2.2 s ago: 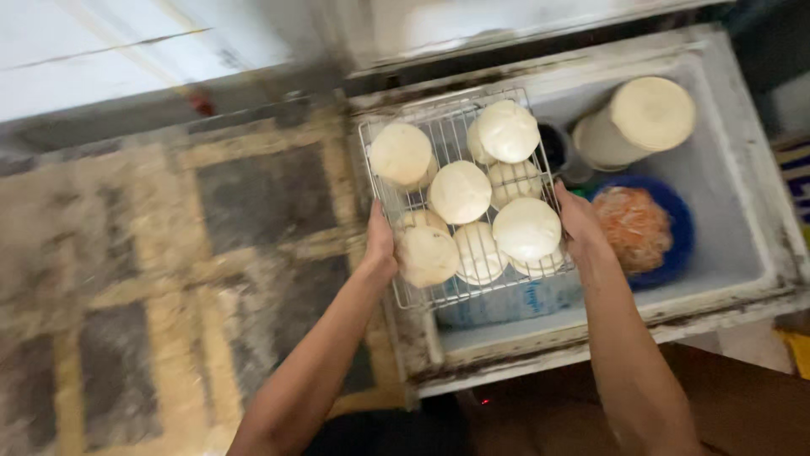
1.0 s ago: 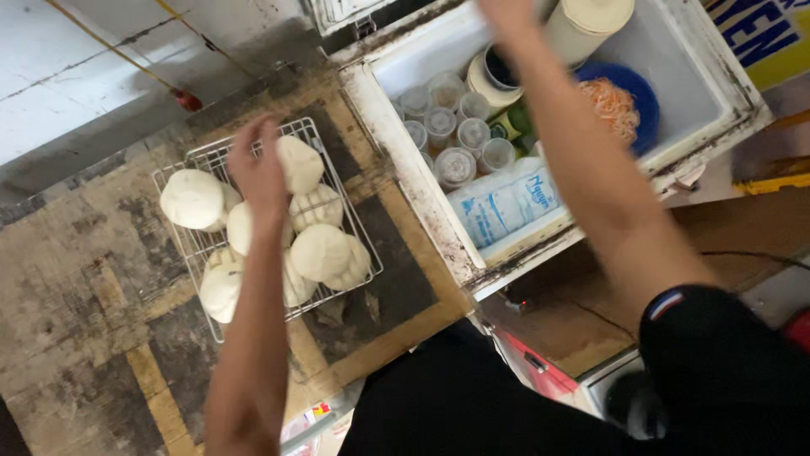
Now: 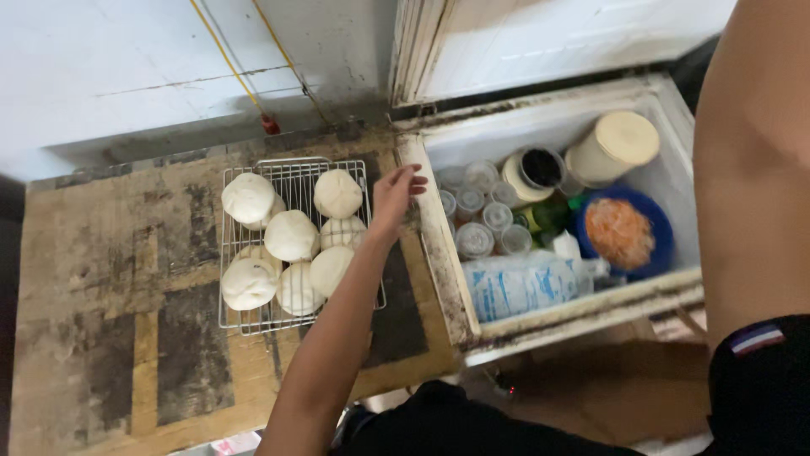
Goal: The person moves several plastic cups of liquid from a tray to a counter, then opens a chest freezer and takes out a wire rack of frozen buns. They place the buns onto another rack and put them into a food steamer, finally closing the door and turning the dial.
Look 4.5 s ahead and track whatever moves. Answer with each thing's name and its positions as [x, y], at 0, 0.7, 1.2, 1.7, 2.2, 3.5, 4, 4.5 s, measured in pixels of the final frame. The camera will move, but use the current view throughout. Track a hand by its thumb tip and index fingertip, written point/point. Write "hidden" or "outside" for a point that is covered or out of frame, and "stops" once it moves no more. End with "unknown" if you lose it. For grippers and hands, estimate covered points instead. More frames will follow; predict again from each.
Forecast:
wire rack with five buns: [297, 238] [297, 238] [297, 238] [312, 244] [308, 239] outside outside outside
wire rack with handle: [304, 253] [304, 253] [304, 253] [322, 257] [321, 256] outside outside outside
chest freezer lid: [563, 44] [620, 159] [621, 200] [607, 222] [607, 222] [607, 222] hidden hidden
left hand: [410, 171]/[420, 169] [385, 165]/[396, 163] [257, 213]/[239, 222] [269, 226]/[284, 231] [269, 230]/[285, 235] outside outside outside
right hand: [708, 111]/[748, 109] [742, 220]/[788, 240] [678, 294]/[701, 300] [448, 225]/[451, 218] [415, 206]/[410, 212] outside outside outside

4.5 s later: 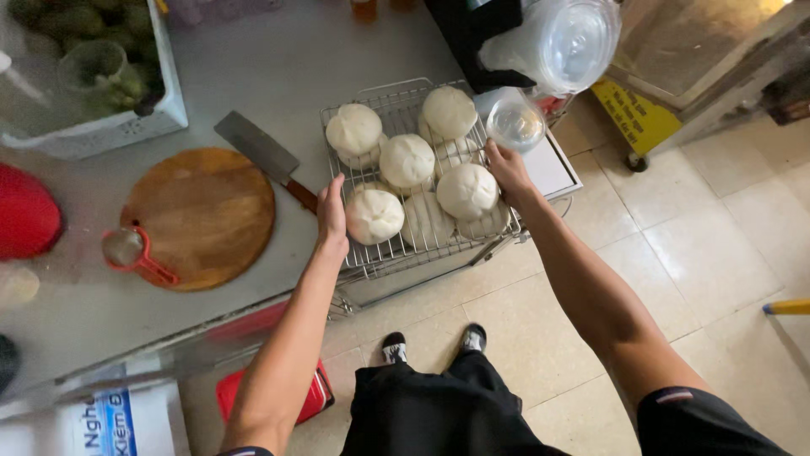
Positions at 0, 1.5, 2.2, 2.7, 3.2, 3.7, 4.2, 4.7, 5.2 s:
wire rack with five buns: [415, 175] [404, 156] [400, 155] [444, 189] [567, 248] [739, 201] [735, 109] [683, 17] outside
wire rack with handle: [428, 196] [405, 168] stops
left hand: [339, 175]/[339, 179] [343, 176]/[345, 183] [335, 180]/[341, 187] [347, 184]/[396, 179] [475, 248]/[511, 223] [627, 205]/[652, 175] [614, 107]/[646, 98] [564, 67]/[573, 72] [528, 88]/[535, 90]
right hand: [490, 140]/[480, 148] [485, 143]/[471, 149] [483, 147]/[467, 147] [547, 197]/[531, 188] [648, 244]/[621, 236] [760, 263]/[727, 237] [726, 180]/[703, 154] [665, 91]/[652, 66] [625, 51]/[614, 31]

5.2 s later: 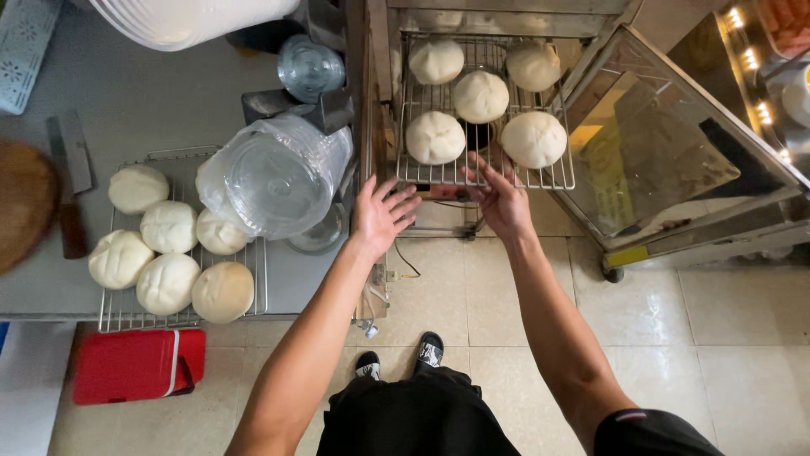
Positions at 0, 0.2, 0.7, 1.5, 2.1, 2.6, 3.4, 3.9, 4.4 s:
wire rack with five buns: [483, 111] [488, 86] [519, 54] stops
tan-tinted round bun: [223, 293] [223, 293] [223, 293] [223, 293] [223, 293] [223, 293] [223, 293] [223, 293] [227, 242]
white round bun: [120, 260] [120, 260] [120, 260] [117, 239] [149, 224] [149, 220] [141, 238] [144, 256] [138, 262]
white round bun: [168, 284] [168, 284] [168, 284] [168, 284] [168, 284] [163, 250] [165, 215] [118, 233] [110, 239]
left hand: [372, 178]/[398, 179] [379, 199]/[402, 200] [342, 239]/[368, 229] [119, 237]/[107, 229] [168, 255]/[140, 193] [154, 250]/[146, 186] [165, 258]/[119, 206] [95, 230]/[164, 214] [92, 235]/[159, 220]
right hand: [489, 170]/[494, 142] [492, 123]/[496, 100] [521, 61]/[518, 49] [339, 253]/[329, 255] [191, 264]/[197, 230] [178, 282]/[184, 218] [171, 242]/[224, 188] [187, 256]/[206, 208] [242, 245]/[249, 221]

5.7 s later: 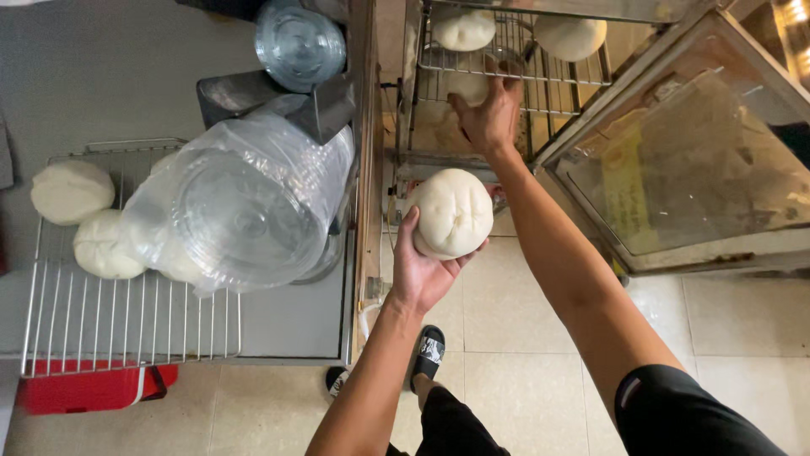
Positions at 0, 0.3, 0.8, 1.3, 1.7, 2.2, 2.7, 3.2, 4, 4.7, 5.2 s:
white round bun: [437, 247] [421, 246] [432, 199] [448, 192] [441, 198] [464, 162] [500, 82] [490, 83] [490, 83] hidden hidden
white round bun: [452, 212] [431, 206] [452, 164] [525, 93] [530, 47] [540, 52] [540, 52] [540, 52] hidden hidden hidden
white round bun: [151, 185] [151, 185] [151, 185] [151, 185] [151, 185] [151, 185] [151, 185] [151, 185] [151, 185] [151, 185] [150, 208]
white round bun: [108, 244] [108, 244] [108, 244] [108, 244] [108, 244] [108, 244] [108, 244] [108, 244] [91, 234] outside outside
white round bun: [161, 240] [161, 240] [161, 240] [161, 240] [161, 240] [161, 240] [161, 240] [161, 240] [159, 239] [116, 290] [121, 295]
left hand: [410, 208]/[452, 191] [392, 205]/[431, 190] [425, 163]/[444, 155] [407, 177]/[456, 171] [421, 176]/[439, 171] [471, 165]/[434, 134] [448, 207]/[450, 190] [242, 314]/[257, 300] [136, 253]/[102, 194] [75, 232]/[30, 184] [109, 225]/[62, 160]
right hand: [453, 96]/[489, 56] [456, 51]/[488, 30] [464, 183]/[476, 136] [508, 104]/[556, 71] [515, 71]/[552, 53] [461, 197]/[492, 133] [476, 99]/[530, 63] [407, 224]/[400, 215] [158, 278]/[170, 214] [126, 316]/[136, 247] [162, 234]/[185, 167]

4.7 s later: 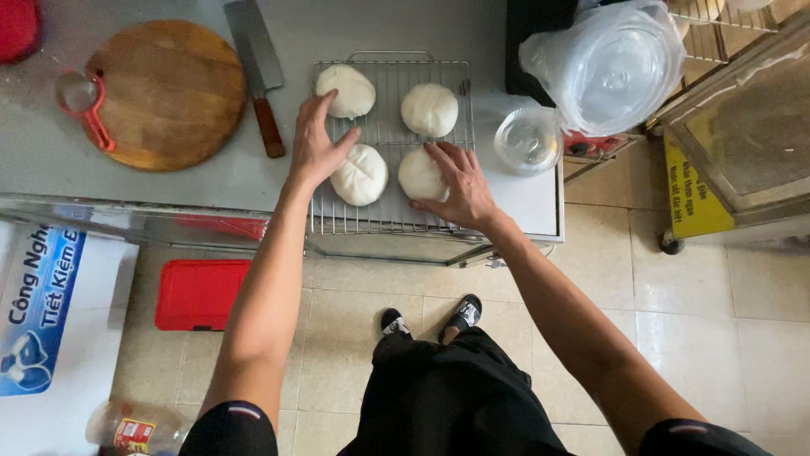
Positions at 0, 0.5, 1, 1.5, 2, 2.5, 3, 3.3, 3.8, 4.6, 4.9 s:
wire rack with handle: [392, 146] [392, 146] [392, 146] [392, 146] [392, 146] [392, 146] [392, 146] [397, 144] [413, 176] [686, 322] [715, 288]
white round bun: [347, 91] [366, 105] [359, 82] [371, 95] [359, 92] [359, 92] [359, 92] [359, 92] [381, 122] [676, 269] [708, 230]
white round bun: [429, 110] [427, 116] [446, 88] [439, 94] [433, 92] [433, 92] [433, 92] [433, 92] [461, 122] [761, 277] [787, 250]
white round bun: [359, 175] [359, 175] [359, 175] [359, 175] [362, 156] [354, 148] [359, 168] [360, 168] [368, 198] [607, 320] [635, 281]
white round bun: [424, 175] [432, 178] [432, 178] [432, 178] [438, 158] [452, 150] [435, 166] [439, 168] [456, 197] [707, 332] [729, 307]
left hand: [360, 134]/[333, 89] [378, 133]/[361, 70] [316, 65]/[374, 75] [395, 118]/[355, 59] [370, 167]/[362, 134] [364, 148]/[347, 127] [361, 165]/[326, 140] [327, 186]/[309, 185] [318, 206]/[323, 224] [589, 339]/[564, 337] [612, 289]/[586, 283]
right hand: [415, 202]/[432, 143] [418, 144]/[453, 83] [482, 71]/[430, 87] [432, 108]/[466, 69] [425, 174]/[454, 132] [446, 160]/[463, 130] [445, 169]/[476, 134] [478, 176]/[482, 171] [497, 199]/[491, 198] [722, 327]/[706, 321] [747, 311]/[734, 305]

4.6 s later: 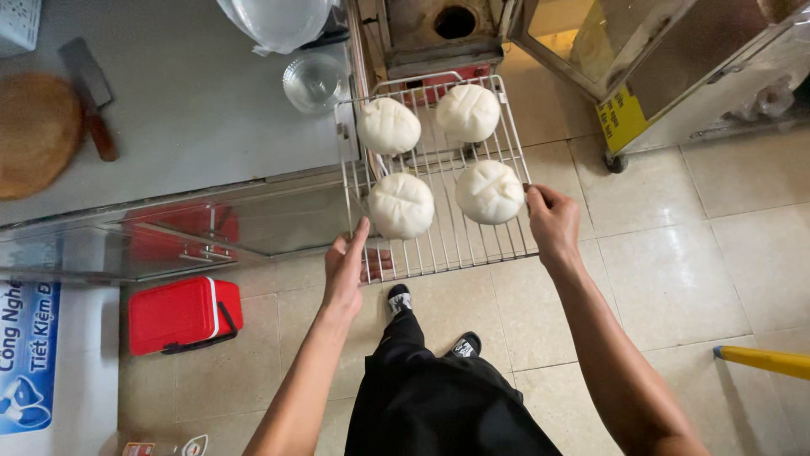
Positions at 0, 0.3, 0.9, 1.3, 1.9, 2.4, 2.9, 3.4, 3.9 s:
wire rack with handle: [437, 180] [476, 146] [472, 54] [462, 39] [478, 0] outside outside stops
white round bun: [389, 127] [439, 88] outside outside outside hidden hidden hidden hidden
white round bun: [467, 113] [518, 86] outside outside outside hidden hidden hidden hidden
white round bun: [400, 205] [437, 166] [443, 71] [435, 54] [452, 8] outside hidden hidden hidden
white round bun: [489, 191] [521, 167] [514, 71] [500, 54] [513, 7] outside outside stops
left hand: [362, 221]/[369, 232] [396, 175]/[402, 182] [418, 83]/[411, 104] [400, 80]/[406, 90] [411, 50]/[414, 57] [443, 59]/[450, 66] [455, 39]/[460, 45] [461, 29]/[467, 37] [462, 13]/[470, 21]
right hand: [529, 189]/[523, 189] [563, 170]/[559, 169] [548, 70]/[547, 71] [535, 46]/[531, 50] [509, 43]/[500, 48] outside/[485, 4] outside [498, 36]/[498, 37] [541, 51]/[536, 56]

